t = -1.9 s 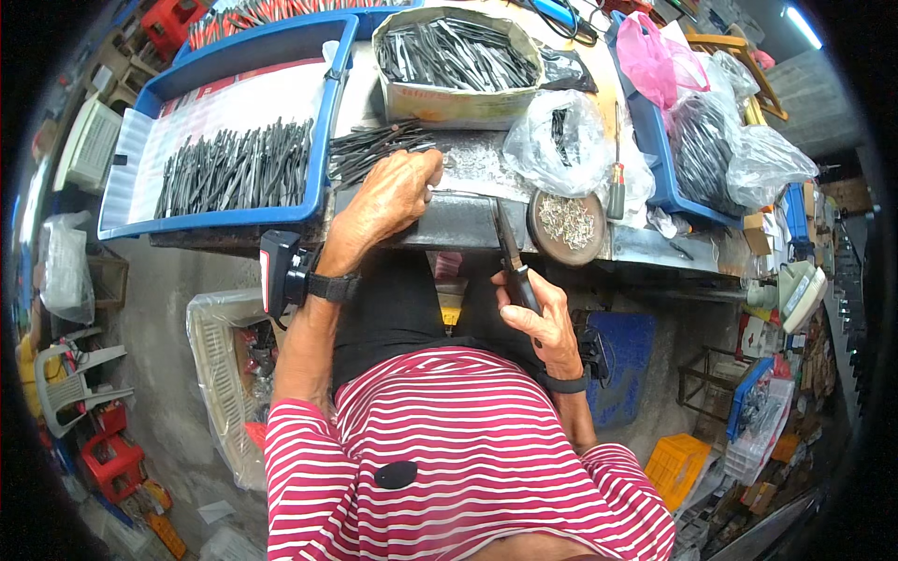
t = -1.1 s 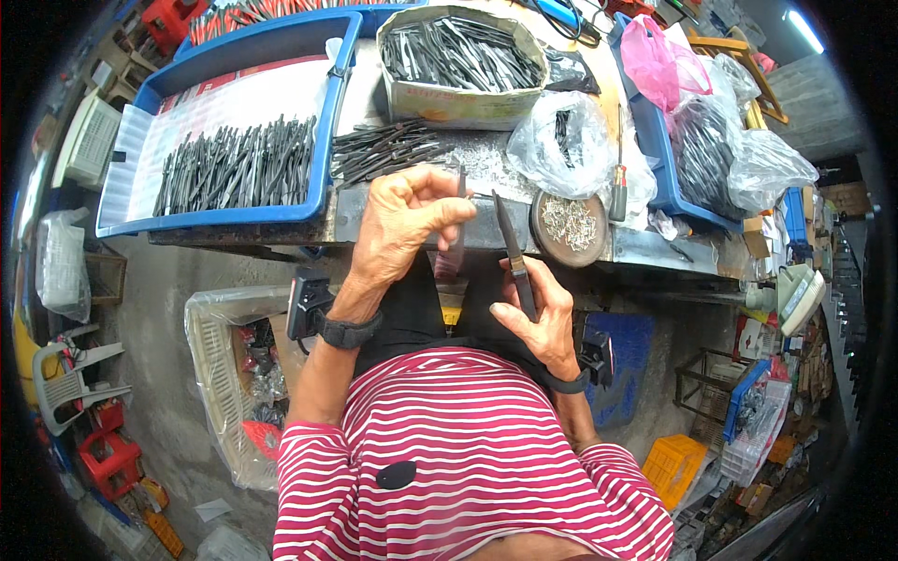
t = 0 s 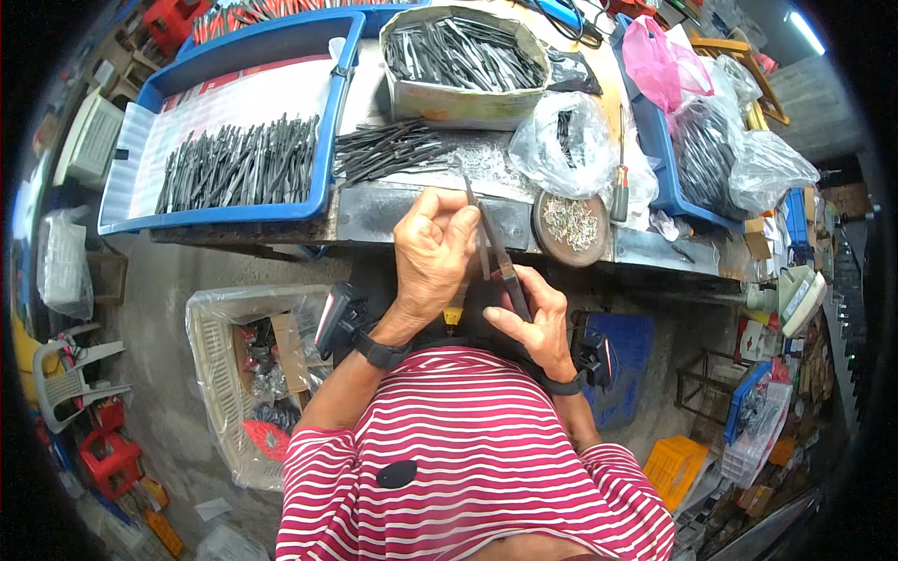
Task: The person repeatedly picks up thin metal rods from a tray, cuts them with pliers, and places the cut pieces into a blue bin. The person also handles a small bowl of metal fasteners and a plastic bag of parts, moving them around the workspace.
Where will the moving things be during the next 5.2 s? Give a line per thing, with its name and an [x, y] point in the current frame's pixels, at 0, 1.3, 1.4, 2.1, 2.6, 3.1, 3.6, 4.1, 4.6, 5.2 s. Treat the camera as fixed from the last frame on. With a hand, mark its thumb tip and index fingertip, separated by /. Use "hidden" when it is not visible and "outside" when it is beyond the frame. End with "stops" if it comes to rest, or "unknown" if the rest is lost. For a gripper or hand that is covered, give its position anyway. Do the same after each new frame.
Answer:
bunch of thin black rods: [477, 227] hidden hidden hidden hidden [447, 213] [452, 230] [458, 231] [499, 238] hidden
left hand: [475, 215]/[471, 210] [384, 151]/[382, 131] [385, 154]/[383, 133] [392, 164]/[393, 148] [391, 158]/[396, 144] [456, 191]/[465, 184] [456, 208]/[464, 207] [469, 211]/[469, 211] [498, 231]/[500, 213] [394, 161]/[392, 157]
right hand: [488, 312]/[499, 273] [504, 319]/[491, 293] [503, 318]/[490, 293] [498, 317]/[485, 295] [488, 313]/[490, 280] [488, 298]/[515, 254] [495, 288]/[522, 252] [498, 292]/[521, 256] [523, 328]/[504, 306] [517, 313]/[492, 296]

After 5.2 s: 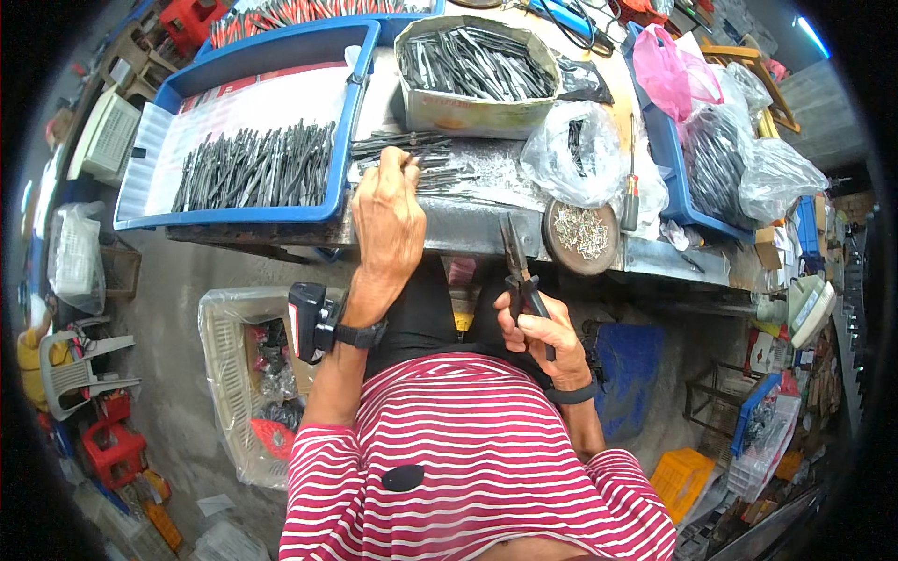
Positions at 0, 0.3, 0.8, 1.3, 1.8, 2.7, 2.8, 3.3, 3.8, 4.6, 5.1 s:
bunch of thin black rods: hidden hidden hidden [422, 149] [456, 223] [494, 235] [504, 244] [405, 176] hidden hidden [448, 201]
left hand: [408, 168]/[406, 164] [421, 173]/[414, 151] [418, 183]/[416, 161] [419, 154]/[420, 136] [469, 211]/[475, 207] [493, 230]/[494, 214] [488, 239]/[501, 219] [417, 171]/[426, 174] [417, 181]/[410, 164] [420, 189]/[417, 164] [471, 210]/[465, 202]
right hand: [526, 320]/[502, 303] [519, 323]/[501, 304] [519, 320]/[502, 303] [504, 314]/[505, 285] [500, 298]/[530, 260] [523, 332]/[505, 305] [534, 332]/[508, 309] [529, 321]/[504, 299] [518, 324]/[503, 301] [510, 327]/[496, 303] [499, 317]/[512, 281]

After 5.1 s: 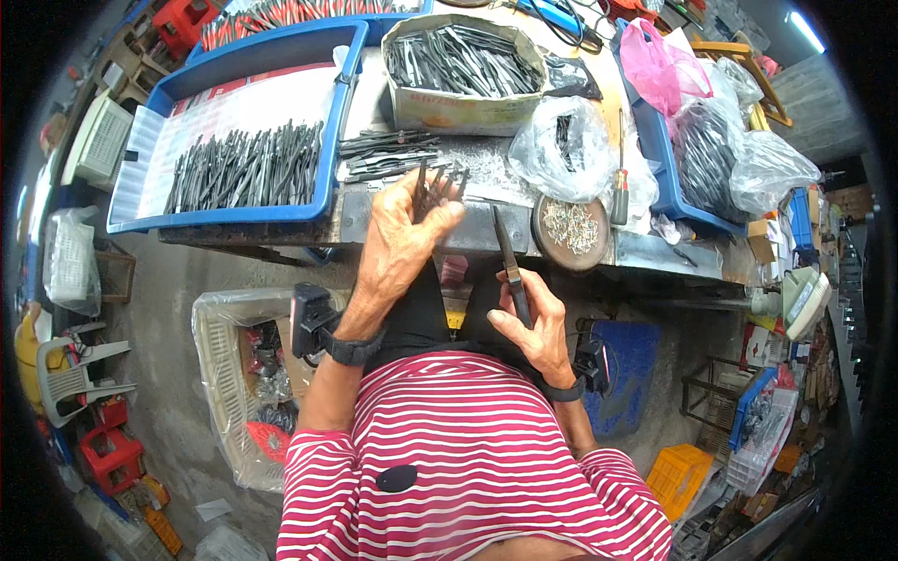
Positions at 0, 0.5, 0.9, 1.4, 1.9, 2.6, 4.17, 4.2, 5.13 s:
black-handled needle-nose pliers: [512, 273] [508, 273] [508, 274] [517, 288] [515, 278] [507, 282] [508, 273] [508, 273] [521, 293]
bunch of thin black rods: [436, 198] [445, 230] [446, 231] [492, 251] [410, 186] hidden [441, 232] [441, 232] [497, 270]
left hand: [460, 206]/[453, 198] [455, 224]/[460, 216] [458, 226]/[459, 219] [478, 248]/[483, 224] [432, 190]/[430, 186] [436, 184]/[427, 166] [458, 223]/[457, 216] [458, 224]/[456, 217] [479, 253]/[494, 229]
right hand: [490, 313]/[503, 277] [495, 301]/[520, 263] [494, 300]/[518, 265] [518, 337]/[499, 317] [520, 319]/[494, 297] [503, 323]/[491, 300] [496, 298]/[524, 262] [496, 298]/[524, 262] [535, 330]/[501, 319]

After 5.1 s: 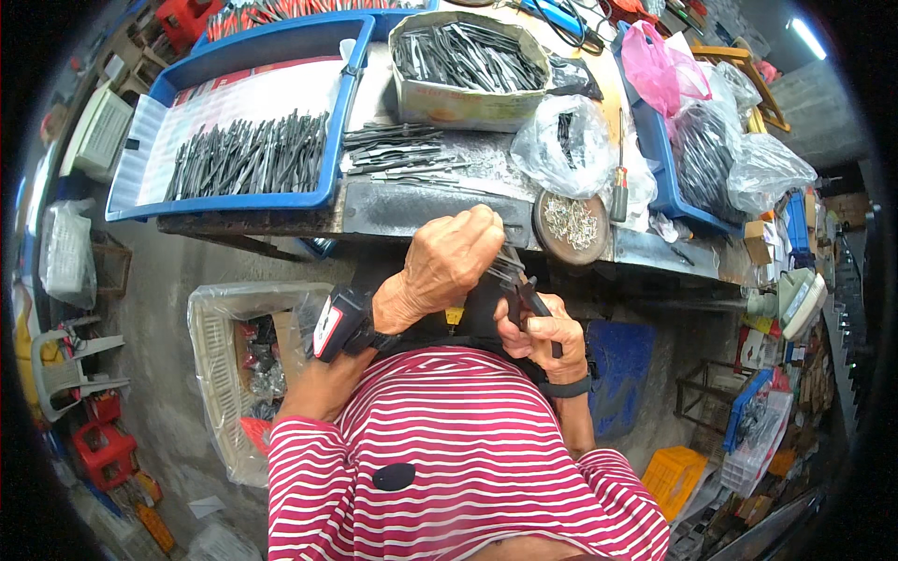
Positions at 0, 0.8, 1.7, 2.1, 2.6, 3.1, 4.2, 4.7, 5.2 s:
black-handled needle-nose pliers: [522, 286] [506, 279] [503, 278] [518, 270] [512, 268] [506, 268] [521, 295] [522, 287] [513, 285]
bunch of thin black rods: [498, 262] hidden hidden [428, 150] [434, 203] [434, 217] [493, 268] [304, 150] [311, 138]
left hand: [481, 246]/[497, 221] [435, 166]/[433, 148] [428, 164]/[434, 152] [449, 160]/[443, 150] [466, 208]/[466, 204] [454, 213]/[459, 208] [481, 256]/[491, 225] [310, 121]/[331, 113] [315, 127]/[314, 117]
right hand: [536, 322]/[502, 312] [506, 318]/[489, 297] [499, 319]/[488, 292] [502, 312]/[500, 281] [488, 308]/[512, 265] [493, 294]/[520, 258] [527, 333]/[499, 315] [528, 321]/[500, 299] [517, 319]/[497, 302]

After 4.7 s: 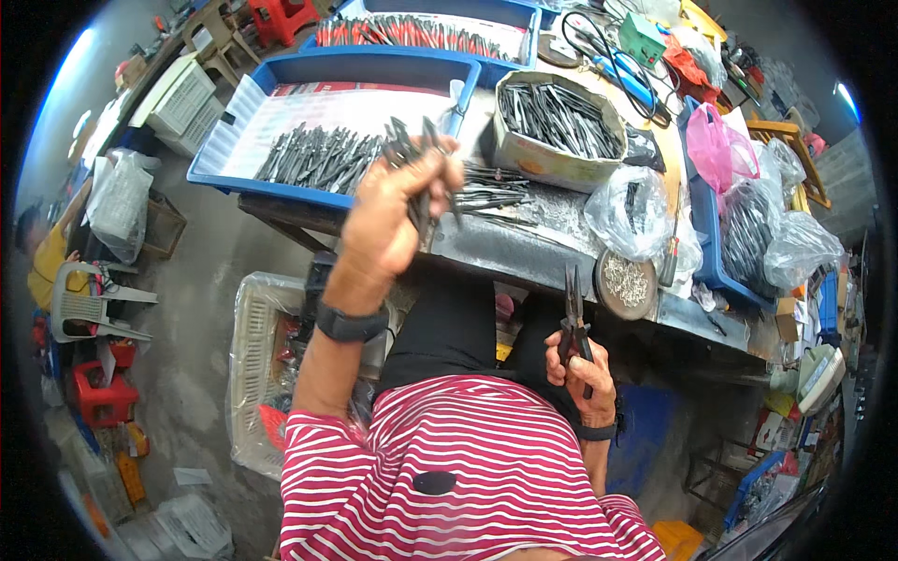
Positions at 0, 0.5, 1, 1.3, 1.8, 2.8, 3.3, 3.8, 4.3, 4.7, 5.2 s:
black-handled needle-nose pliers: [575, 331] [568, 328] [563, 330] [559, 329] [566, 316] [564, 303] [563, 307] [563, 316] [562, 311] [555, 301] [557, 298]
left hand: [430, 148]/[448, 146] [417, 153]/[416, 143] [413, 162]/[400, 140] [412, 151]/[406, 129] [505, 217]/[513, 212] [543, 249]/[544, 244] [538, 250]/[540, 248] [545, 263]/[547, 252] [516, 238]/[525, 225] [489, 218]/[499, 200] [484, 218]/[501, 192]
right hand: [577, 360]/[554, 339] [567, 357]/[550, 342] [559, 361]/[544, 344] [557, 362]/[542, 345] [554, 350]/[550, 328] [545, 330]/[575, 298] [548, 329]/[578, 299] [547, 359]/[546, 333] [565, 346]/[542, 328] [549, 335]/[540, 315] [542, 327]/[542, 306]

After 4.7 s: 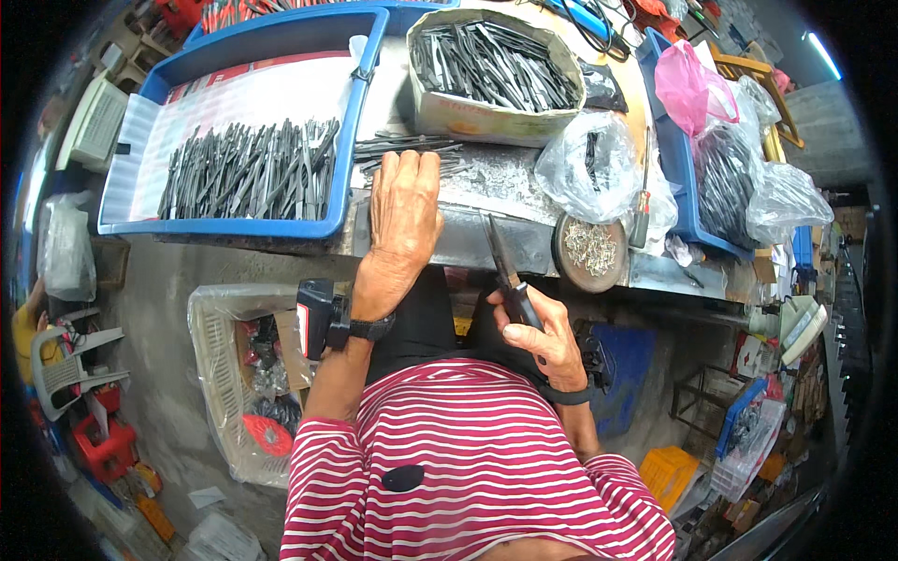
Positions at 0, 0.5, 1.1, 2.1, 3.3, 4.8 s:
black-handled needle-nose pliers: [511, 286] [512, 280] [522, 277] [513, 299] [535, 289] [527, 280]
small bunch of thin black rods: hidden hidden [457, 212] [480, 245] hidden [422, 196]
left hand: [421, 194]/[429, 171] [415, 193]/[431, 162] [473, 198]/[475, 200] [482, 227]/[476, 228] [449, 197]/[459, 179] [477, 205]/[469, 181]
right hand: [507, 331]/[495, 300] [498, 320]/[496, 289] [494, 308]/[527, 263] [492, 337]/[502, 298] [530, 329]/[512, 301] [498, 323]/[508, 278]

